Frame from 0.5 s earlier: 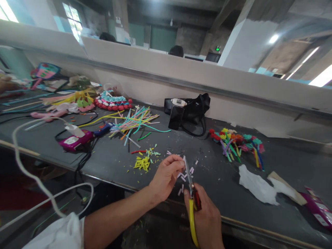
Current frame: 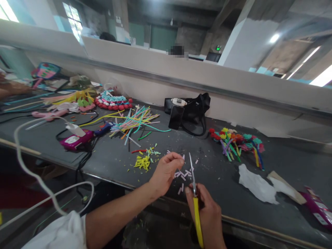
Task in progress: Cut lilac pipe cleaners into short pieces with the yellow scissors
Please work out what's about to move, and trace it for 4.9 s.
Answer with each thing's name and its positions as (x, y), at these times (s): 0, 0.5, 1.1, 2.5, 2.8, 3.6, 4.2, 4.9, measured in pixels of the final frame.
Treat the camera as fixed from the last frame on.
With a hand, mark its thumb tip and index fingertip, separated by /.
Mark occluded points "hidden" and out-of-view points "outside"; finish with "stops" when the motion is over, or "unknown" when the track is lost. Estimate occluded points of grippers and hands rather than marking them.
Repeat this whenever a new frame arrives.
yellow and red handled scissors: (195, 194) (220, 191) (226, 185) (209, 179) (206, 181) (191, 194) (191, 194) (211, 189)
short lilac pipe cleaner piece: hidden hidden hidden (191, 175) (190, 175) (183, 157) (183, 158) (188, 175)
left hand: (183, 162)/(182, 162) (174, 158)/(175, 161) (199, 163)/(200, 162) (189, 182)/(189, 182) (190, 178)/(189, 178) (184, 164)/(182, 163) (184, 164)/(182, 163) (189, 188)/(189, 188)
right hand: (188, 191)/(189, 191) (211, 184)/(209, 184) (217, 179)/(213, 178) (195, 175)/(200, 169) (194, 175)/(199, 170) (184, 193)/(187, 188) (184, 192)/(185, 191) (197, 184)/(202, 178)

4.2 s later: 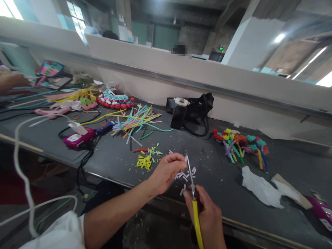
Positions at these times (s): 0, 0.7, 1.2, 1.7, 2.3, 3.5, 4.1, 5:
yellow and red handled scissors: (194, 195) (214, 191) (215, 191) (198, 195) (191, 196) (190, 196) (198, 195) (216, 191)
short lilac pipe cleaner piece: (186, 158) (191, 176) (196, 189) (186, 160) (184, 158) (185, 159) (189, 165) (197, 188)
left hand: (187, 165)/(185, 164) (192, 189)/(191, 189) (194, 190)/(193, 191) (185, 166)/(184, 166) (185, 163)/(183, 164) (186, 164)/(183, 164) (189, 168)/(187, 170) (197, 190)/(195, 191)
right hand: (186, 193)/(188, 192) (200, 186)/(205, 180) (202, 186)/(205, 180) (191, 192)/(193, 187) (185, 193)/(187, 189) (185, 194)/(185, 192) (189, 189)/(190, 188) (202, 184)/(207, 178)

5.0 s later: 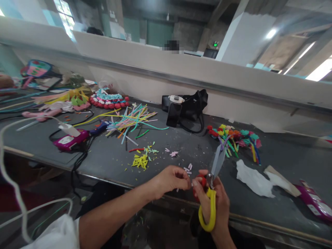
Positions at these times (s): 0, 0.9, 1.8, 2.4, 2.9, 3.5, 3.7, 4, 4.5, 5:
yellow and red handled scissors: (211, 186) (187, 190) (190, 189) (205, 186) (190, 191) stops
short lilac pipe cleaner piece: (192, 184) (178, 155) (178, 154) (176, 154) (182, 157) stops
left hand: (192, 186)/(190, 187) (179, 159)/(177, 160) (179, 158)/(177, 161) (177, 156)/(176, 157) (184, 161)/(181, 163) (182, 162)/(179, 164) (181, 162)/(179, 163) (182, 164)/(180, 165) stops
right hand: (196, 180)/(201, 173) (182, 187)/(185, 183) (184, 186)/(186, 185) (197, 183)/(198, 180) (184, 187)/(189, 178) (184, 185)/(186, 178) stops

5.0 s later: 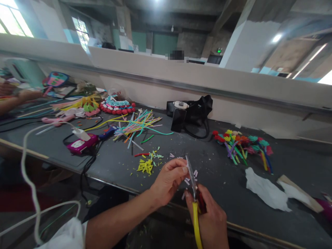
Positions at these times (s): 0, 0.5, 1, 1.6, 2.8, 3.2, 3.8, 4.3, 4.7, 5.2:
yellow and red handled scissors: (196, 199) (196, 199) (206, 196) (221, 199) (196, 197) (196, 198) (197, 199) (225, 194) (244, 193) (227, 177)
short lilac pipe cleaner piece: (187, 162) (188, 162) (189, 168) (200, 188) (187, 163) (188, 165) (190, 166) (182, 160) hidden hidden
left hand: (188, 171)/(186, 171) (188, 170)/(186, 172) (190, 171)/(188, 174) (199, 192)/(200, 195) (190, 173)/(186, 173) (190, 174)/(187, 174) (191, 176)/(188, 176) (180, 164)/(181, 165) (191, 167)/(191, 166) unknown
right hand: (190, 193)/(192, 186) (190, 194)/(191, 188) (196, 191)/(199, 186) (203, 188)/(210, 183) (192, 194)/(196, 185) (192, 194)/(195, 185) (192, 194)/(194, 187) (213, 188)/(212, 185) (233, 186)/(229, 183) (219, 175)/(216, 172)

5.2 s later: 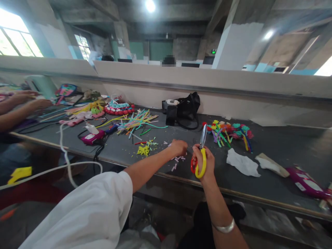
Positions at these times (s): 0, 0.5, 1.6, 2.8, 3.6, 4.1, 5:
yellow and red handled scissors: (201, 149) (193, 145) (184, 147) (170, 158) stops
short lilac pipe cleaner piece: hidden (181, 142) (172, 147) (166, 137) (165, 136) (166, 137) (168, 140)
right hand: (194, 146)/(195, 147) (185, 142)/(188, 142) (175, 146)/(179, 142) (167, 156)/(168, 153) (168, 157)/(169, 153) (168, 157)/(169, 152) (169, 155)/(170, 149)

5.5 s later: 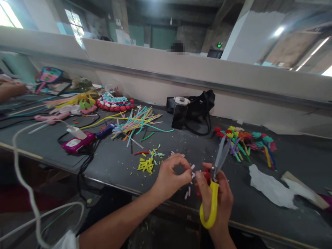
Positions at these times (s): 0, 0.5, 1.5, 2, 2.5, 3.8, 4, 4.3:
yellow and red handled scissors: (214, 180) (222, 180) (190, 188) stops
short lilac pipe cleaner piece: (192, 167) (196, 176) (179, 151) stops
left hand: (191, 170)/(191, 173) (196, 175)/(196, 180) (181, 157)/(179, 157) stops
right hand: (199, 173)/(205, 167) (202, 173)/(210, 166) (185, 185)/(187, 178) (186, 184)/(188, 177) (187, 185)/(189, 177) (189, 187)/(189, 179) (189, 186)/(189, 180) (188, 186)/(189, 177)

